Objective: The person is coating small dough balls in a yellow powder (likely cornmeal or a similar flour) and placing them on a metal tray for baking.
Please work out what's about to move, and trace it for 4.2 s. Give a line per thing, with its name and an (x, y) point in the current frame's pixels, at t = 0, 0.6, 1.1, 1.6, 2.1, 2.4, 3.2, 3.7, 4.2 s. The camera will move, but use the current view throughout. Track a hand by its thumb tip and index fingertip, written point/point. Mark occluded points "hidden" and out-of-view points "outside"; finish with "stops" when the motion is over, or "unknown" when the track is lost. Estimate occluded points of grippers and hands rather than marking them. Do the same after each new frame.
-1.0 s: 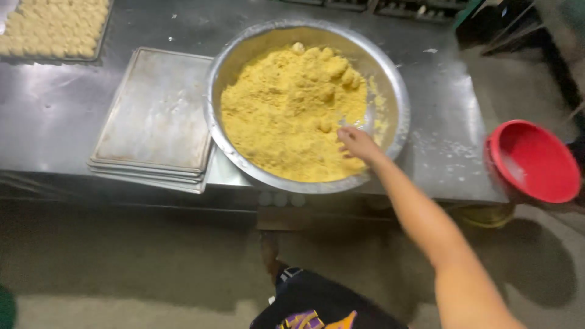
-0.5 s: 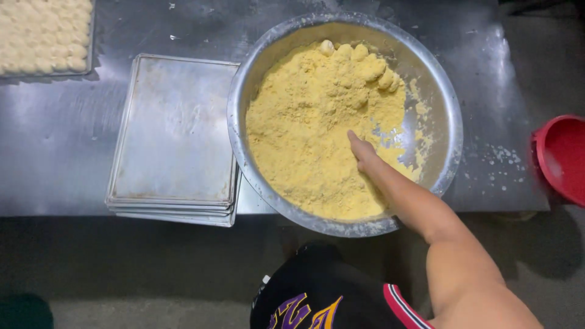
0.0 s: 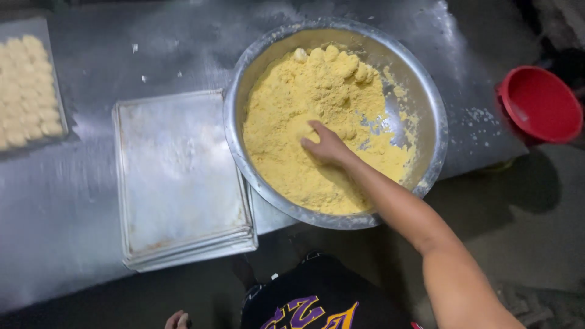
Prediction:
yellow coated dough ball: hidden (294, 124) (294, 124) (301, 108) (297, 115) (305, 129) (306, 138) (319, 146) hidden
yellow coated dough ball: hidden hidden (327, 173) (342, 155) (336, 151) (339, 160) (348, 145) (341, 152) (371, 151)
right hand: (303, 140)/(314, 122) (319, 157)/(318, 134) (337, 181)/(327, 160) (330, 148)/(336, 133) (320, 147)/(334, 127) (324, 152)/(344, 140) (334, 144)/(343, 135) (336, 152)/(341, 136) (354, 151)/(367, 140)

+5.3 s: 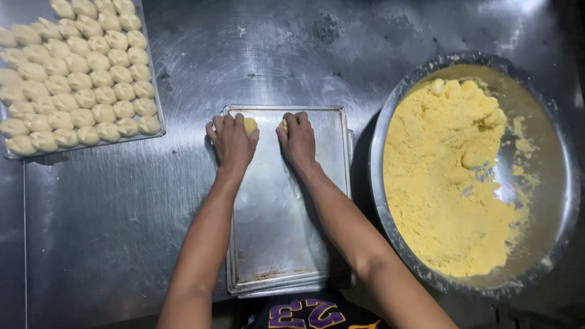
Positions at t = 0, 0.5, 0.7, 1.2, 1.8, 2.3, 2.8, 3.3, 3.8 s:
yellow coated dough ball: (249, 126) (238, 141) stops
yellow coated dough ball: (285, 124) (277, 140) stops
yellow coated dough ball: hidden hidden hidden (458, 196) (442, 201) (449, 213) (439, 203) (454, 210) (368, 215)
yellow coated dough ball: hidden hidden (469, 168) (472, 183) (547, 238) (510, 238) (490, 225) (515, 226) (418, 204)
left hand: (257, 134)/(242, 121) (255, 212)/(246, 202) (298, 238)/(293, 224) (486, 243)/(490, 217) (506, 241)/(507, 216) (505, 255)/(509, 227) (485, 223)/(477, 210) (483, 231)/(485, 212) (386, 232)/(382, 216)
right hand: (279, 131)/(286, 116) (465, 179)/(475, 169) (467, 179)/(482, 163) (468, 186)/(469, 175) (571, 250)/(555, 226) (516, 247)/(519, 229) (505, 234)/(504, 215) (518, 236)/(535, 222) (421, 209)/(426, 198)

